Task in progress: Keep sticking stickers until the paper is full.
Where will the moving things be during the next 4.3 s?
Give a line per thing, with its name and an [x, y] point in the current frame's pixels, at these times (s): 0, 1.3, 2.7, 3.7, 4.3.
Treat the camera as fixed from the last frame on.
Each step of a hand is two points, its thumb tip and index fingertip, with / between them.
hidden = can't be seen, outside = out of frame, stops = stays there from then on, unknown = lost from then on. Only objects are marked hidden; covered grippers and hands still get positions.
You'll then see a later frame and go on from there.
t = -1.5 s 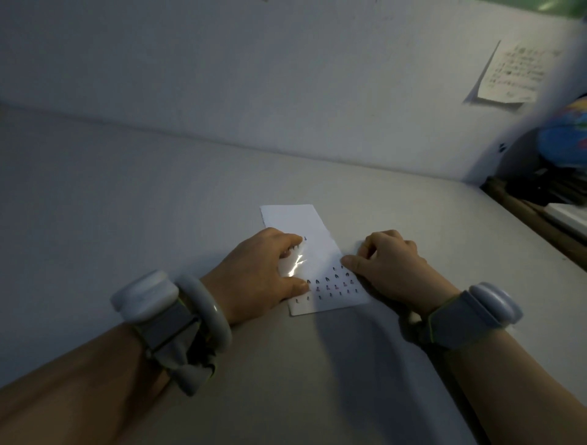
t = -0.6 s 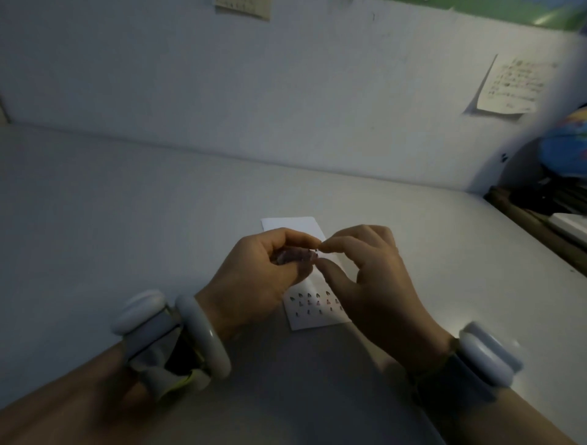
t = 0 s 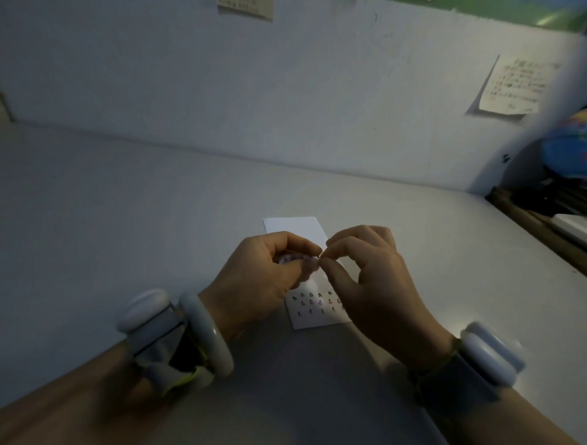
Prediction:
tiny dark sticker: [319, 258] [330, 281] hidden [328, 285] hidden
left hand: [317, 254]/[323, 247] [310, 285]/[305, 227] [314, 291]/[306, 231] [311, 280]/[304, 228] [317, 263]/[325, 240]
right hand: [317, 256]/[318, 262] [330, 276]/[331, 286] [327, 271]/[341, 268] [352, 260]/[365, 234] [318, 252]/[313, 238]

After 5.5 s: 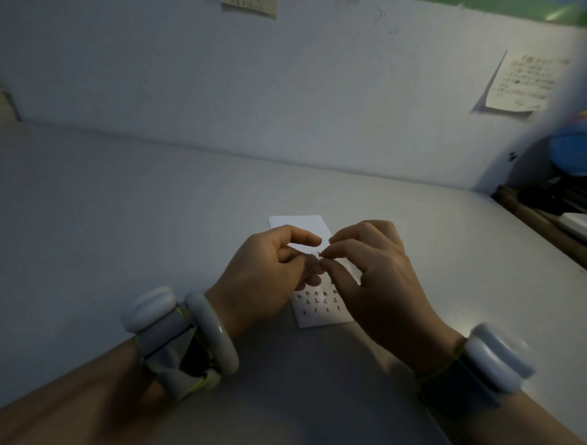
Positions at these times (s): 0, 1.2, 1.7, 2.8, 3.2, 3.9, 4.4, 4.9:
clear plastic sticker sheet: [309, 261] [294, 248] [293, 248] [294, 248] [294, 248] [303, 250] [307, 260] [308, 261]
tiny dark sticker: [320, 256] [327, 278] [322, 285] hidden hidden hidden hidden hidden
left hand: [317, 250]/[328, 238] [310, 272]/[301, 218] [313, 280]/[303, 221] [313, 282]/[303, 224] [314, 281]/[303, 223] [312, 258]/[317, 226] [319, 268]/[326, 225] [321, 270]/[328, 219]
right hand: [323, 260]/[322, 259] [327, 272]/[327, 283] [324, 277]/[324, 287] [316, 276]/[331, 271] [318, 273]/[331, 267] [321, 255]/[321, 256] [315, 259]/[308, 246] [313, 261]/[307, 251]

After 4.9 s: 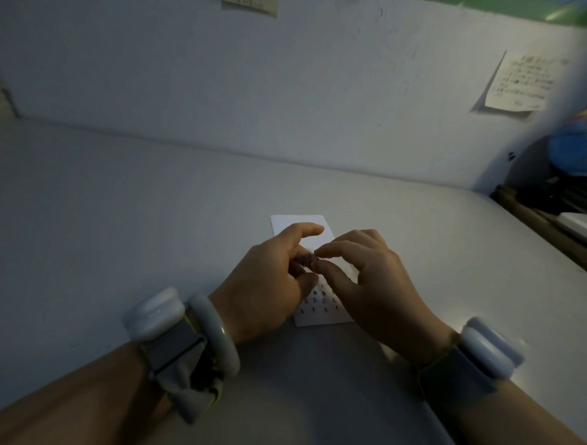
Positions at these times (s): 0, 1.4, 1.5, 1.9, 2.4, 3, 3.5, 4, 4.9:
clear plastic sticker sheet: [308, 260] [311, 261] [310, 261] [290, 241] stops
tiny dark sticker: hidden [316, 260] [318, 259] [335, 259] [315, 284] stops
left hand: [321, 268]/[328, 218] [310, 247]/[329, 230] [308, 246]/[331, 236] [290, 236]/[303, 223] [311, 281]/[302, 220] [310, 282]/[302, 223] [310, 282]/[303, 224] [313, 283]/[304, 225] [313, 273]/[302, 219]
right hand: [313, 260]/[307, 250] [317, 257]/[314, 265] [318, 256]/[316, 263] [336, 253]/[332, 258] [315, 277]/[317, 287] [314, 275]/[312, 285] [303, 275]/[307, 277] [318, 266]/[329, 266] [341, 262]/[352, 240]

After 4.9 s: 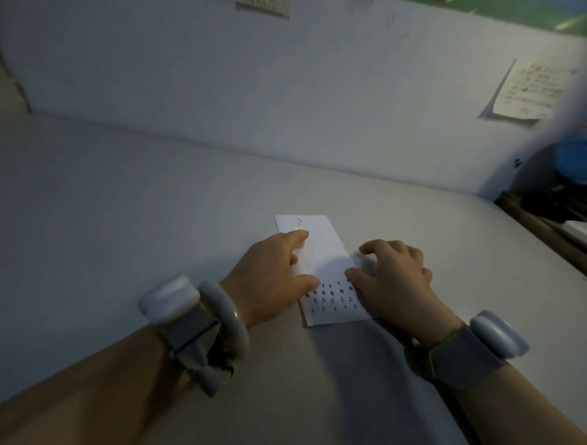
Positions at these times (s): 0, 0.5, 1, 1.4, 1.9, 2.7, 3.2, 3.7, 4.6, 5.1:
clear plastic sticker sheet: [301, 243] [317, 254] [317, 260] [319, 261] [323, 261] [306, 235] stops
tiny dark sticker: hidden hidden hidden hidden [330, 259] [332, 259] [318, 283] stops
left hand: [323, 273]/[312, 220] [324, 260]/[333, 228] [327, 265]/[333, 225] [321, 258]/[336, 227] [325, 254]/[337, 228] [301, 244]/[310, 220] [310, 277]/[310, 222] stops
right hand: [348, 263]/[360, 242] [326, 253]/[321, 244] [326, 258]/[317, 255] [324, 263]/[321, 265] [328, 262]/[328, 264] [334, 255]/[332, 261] [321, 278]/[320, 285] [320, 277]/[317, 284] [316, 267]/[329, 274] [321, 269]/[332, 272]

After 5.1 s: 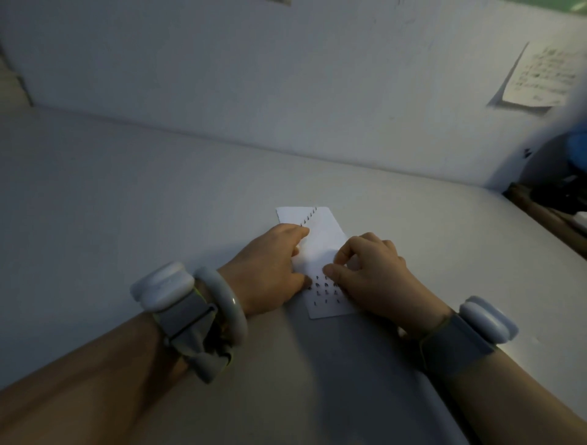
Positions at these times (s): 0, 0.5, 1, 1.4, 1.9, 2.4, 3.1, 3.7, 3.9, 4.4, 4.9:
clear plastic sticker sheet: [305, 226] [319, 228] [318, 243] [319, 246] [321, 246] [321, 249] [300, 220] stops
tiny dark sticker: hidden hidden hidden hidden hidden [328, 246] [332, 262] [304, 277] stops
left hand: [315, 272]/[313, 216] [319, 241]/[328, 220] [325, 254]/[341, 225] [327, 254]/[345, 231] [330, 254]/[346, 237] [317, 234]/[338, 240] [298, 245]/[306, 209] [298, 260]/[308, 218] stops
right hand: [323, 261]/[335, 264] [327, 243]/[327, 243] [324, 245]/[319, 237] [324, 247]/[319, 244] [329, 246]/[324, 247] [326, 247]/[325, 250] [329, 258]/[329, 263] [308, 271]/[307, 280] [305, 269]/[302, 279] [302, 266]/[316, 269] [317, 256]/[317, 263]

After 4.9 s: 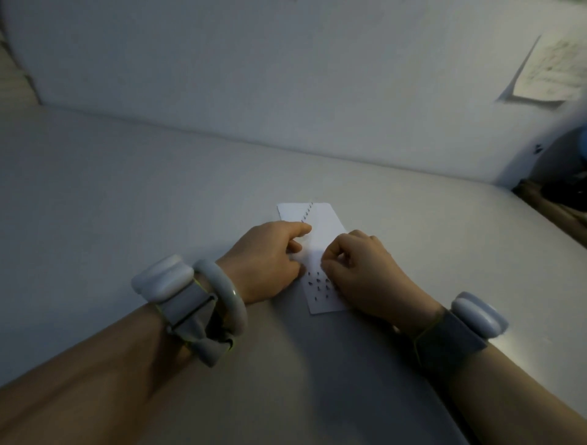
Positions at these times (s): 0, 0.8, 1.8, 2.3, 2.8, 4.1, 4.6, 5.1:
clear plastic sticker sheet: [305, 222] [332, 236] [333, 247] [331, 248] [328, 252] [332, 255] [334, 263] [333, 263]
left hand: [306, 261]/[313, 215] [336, 234]/[328, 235] [339, 242]/[345, 225] [336, 236]/[338, 224] [330, 229]/[332, 222] [335, 237]/[337, 222] [339, 242]/[337, 226] [336, 239]/[336, 229]
right hand: [323, 253]/[323, 260] [350, 235]/[352, 219] [338, 241]/[338, 238] [336, 243]/[330, 242] [339, 239]/[335, 230] [338, 243]/[326, 244] [345, 254]/[335, 260] [343, 257]/[331, 254]

